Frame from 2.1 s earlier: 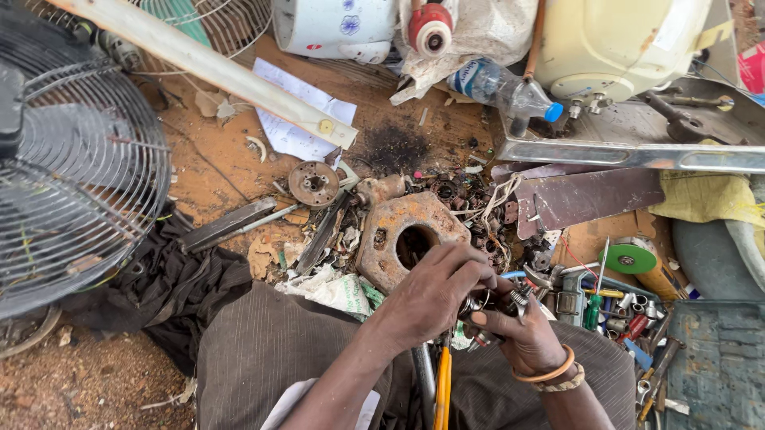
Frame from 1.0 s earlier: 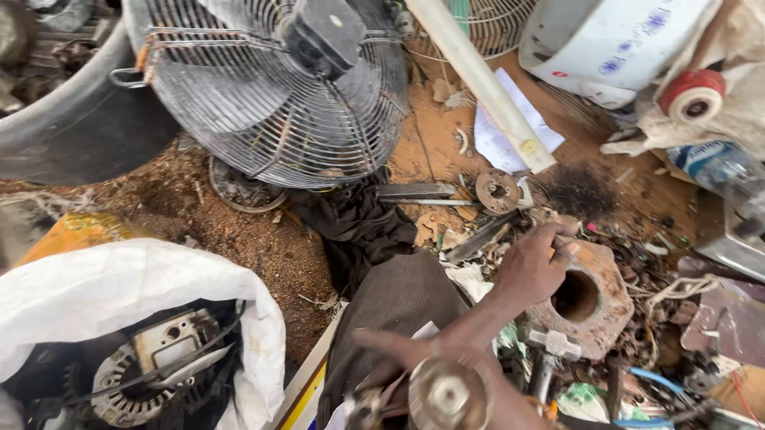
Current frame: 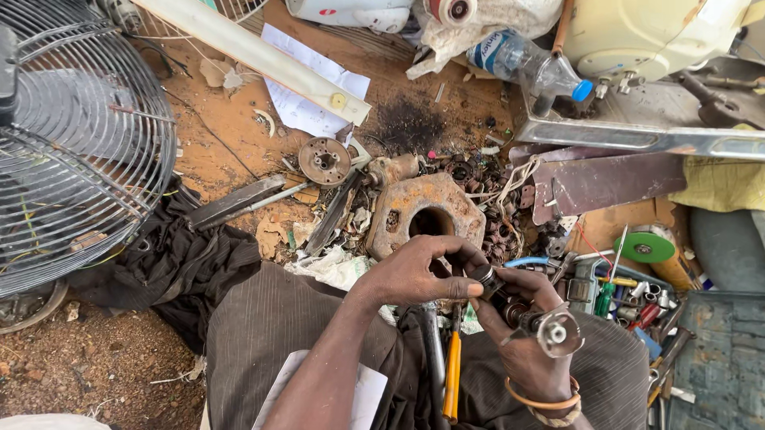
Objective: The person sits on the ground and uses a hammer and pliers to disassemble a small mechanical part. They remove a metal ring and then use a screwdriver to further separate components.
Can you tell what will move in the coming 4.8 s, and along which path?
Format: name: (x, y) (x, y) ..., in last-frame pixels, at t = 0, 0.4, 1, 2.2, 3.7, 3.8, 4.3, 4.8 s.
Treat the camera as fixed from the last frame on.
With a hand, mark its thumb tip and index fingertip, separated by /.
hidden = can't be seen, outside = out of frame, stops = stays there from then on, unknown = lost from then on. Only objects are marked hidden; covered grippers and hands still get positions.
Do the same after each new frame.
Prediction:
small piston and crankshaft assembly: (521, 311) (506, 320) (510, 317) (514, 305) (511, 289) (513, 288) (520, 300) (523, 296)
left hand: (477, 296)/(479, 266) (475, 298)/(482, 264) (479, 282)/(470, 268) (475, 291)/(466, 274) (466, 281)/(474, 251) (469, 281)/(475, 251) (473, 263)/(474, 263) (471, 260)/(477, 256)
right hand: (478, 304)/(499, 274) (475, 310)/(499, 277) (469, 307)/(492, 272) (469, 305)/(486, 274) (470, 289)/(483, 258) (471, 288)/(484, 255) (480, 295)/(501, 263) (481, 307)/(490, 270)

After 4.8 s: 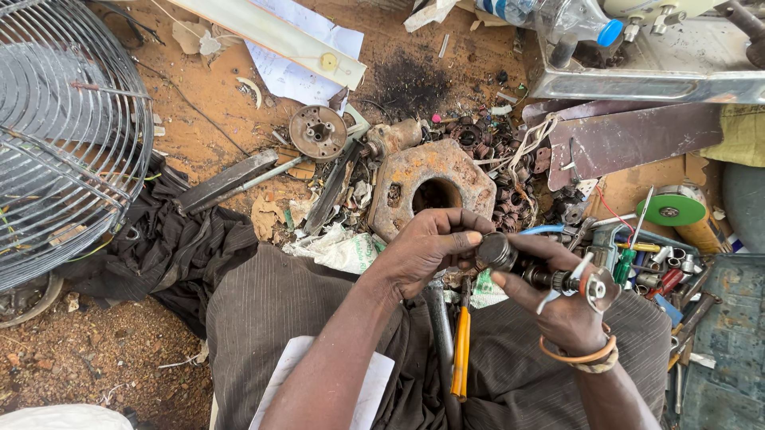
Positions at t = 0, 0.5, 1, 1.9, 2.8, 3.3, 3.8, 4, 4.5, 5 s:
small piston and crankshaft assembly: (538, 274) (533, 282) (509, 289) (502, 303) outside (510, 292) (542, 300) (541, 305) (525, 299) (527, 298)
left hand: (481, 236)/(487, 231) (482, 251)/(490, 244) (496, 278)/(500, 267) (465, 262)/(471, 251) (439, 175)/(444, 170) (462, 235)/(473, 232) (486, 290)/(498, 261) (490, 293)/(501, 259) (482, 279)/(502, 251) (492, 283)/(506, 243)
right hand: (492, 285)/(502, 245) (488, 293)/(501, 254) (491, 302)/(497, 269) (498, 309)/(484, 280) (341, 398)/(311, 351) (492, 296)/(494, 256) (496, 304)/(519, 270) (492, 303)/(516, 272) (487, 294)/(515, 261) (485, 292)/(521, 253)

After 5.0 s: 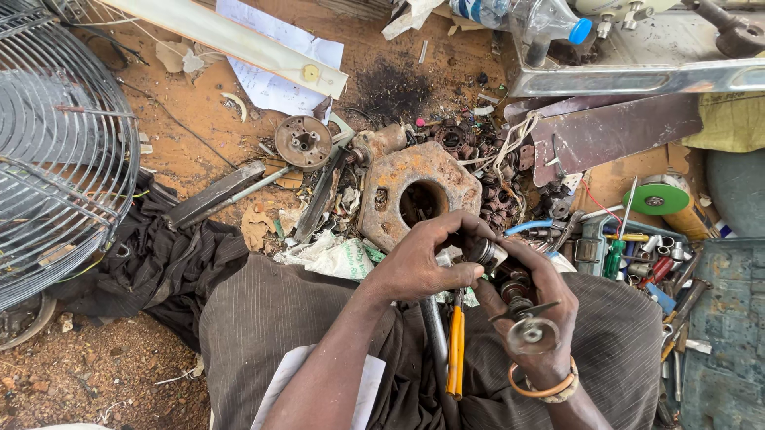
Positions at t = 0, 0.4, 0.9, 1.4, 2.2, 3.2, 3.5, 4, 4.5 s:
small piston and crankshaft assembly: (513, 290) (507, 300) (495, 270) (503, 273) (502, 283) (508, 279) (491, 301) (497, 307) (500, 253)
left hand: (478, 277)/(490, 238) (482, 283)/(493, 242) (483, 294)/(490, 253) (479, 300)/(496, 252) (478, 288)/(490, 253) (481, 277)/(491, 243) (479, 274)/(490, 243) (483, 276)/(496, 239) (470, 230)/(462, 219)
right hand: (473, 286)/(505, 247) (477, 284)/(516, 248) (497, 277)/(525, 241) (491, 304)/(504, 238) (491, 288)/(506, 263) (490, 285)/(501, 255) (506, 278)/(493, 268) (516, 266)/(477, 266) (479, 298)/(471, 244)

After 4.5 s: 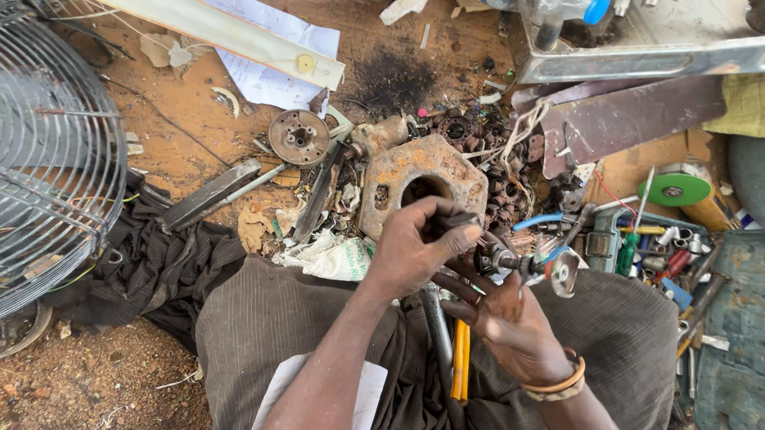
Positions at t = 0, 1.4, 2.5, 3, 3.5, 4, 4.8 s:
small piston and crankshaft assembly: (507, 258) (537, 266) (527, 273) (547, 251) stops
left hand: (475, 235)/(466, 220) (474, 251)/(485, 234) (459, 251)/(484, 230) (478, 231)/(475, 224) (484, 236)/(484, 219) (475, 240)/(482, 210) (483, 230)/(476, 215)
right hand: (484, 306)/(476, 246) (492, 264)/(511, 248) (488, 263)/(502, 251) (509, 255)/(526, 238) (505, 257)/(525, 239) (511, 255)/(525, 240) (515, 251)/(530, 237)

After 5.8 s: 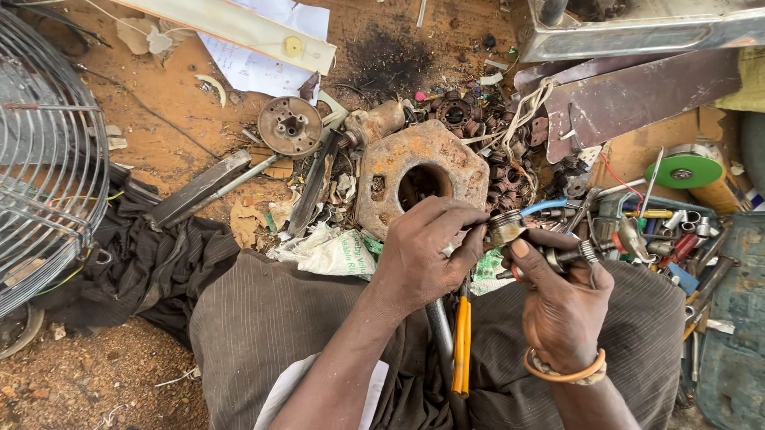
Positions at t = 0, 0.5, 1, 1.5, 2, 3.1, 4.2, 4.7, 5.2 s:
small piston and crankshaft assembly: (559, 247) (557, 251) (555, 261) (571, 328) (662, 372) (615, 422) outside outside outside
left hand: (479, 234)/(480, 216) (482, 228)/(475, 215) (475, 229)/(478, 250) (487, 288)/(483, 298) (554, 331)/(552, 338) outside outside outside outside
right hand: (526, 249)/(539, 232) (524, 253)/(537, 236) (514, 265)/(526, 251) (525, 324)/(536, 312) (602, 375)/(614, 367) outside/(589, 416) outside outside outside

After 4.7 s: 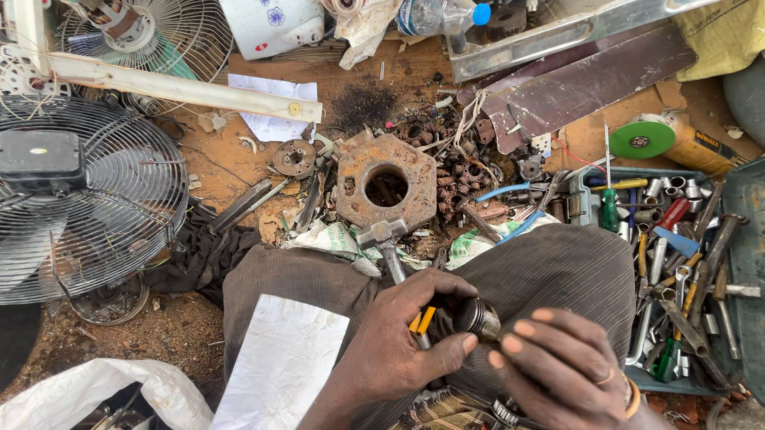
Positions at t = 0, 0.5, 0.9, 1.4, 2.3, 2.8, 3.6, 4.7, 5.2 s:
small piston and crankshaft assembly: (490, 346) (491, 358) (494, 357) (493, 360) (492, 349) (490, 346) (508, 348) (537, 313) (522, 325)
left hand: (474, 345)/(468, 297) (471, 357)/(471, 301) (478, 357)/(475, 307) (480, 370)/(475, 315) (472, 336)/(472, 304) (456, 338)/(473, 305) (438, 328)/(463, 298) (440, 300)/(447, 286) (456, 302)/(449, 289)
right hand: (498, 365)/(491, 359) (507, 360)/(500, 370) (518, 354)/(501, 374) (519, 361)/(505, 376) (519, 360)/(502, 371) (513, 362)/(500, 372) (505, 350)/(499, 338) (505, 305)/(516, 289) (486, 315)/(502, 299)

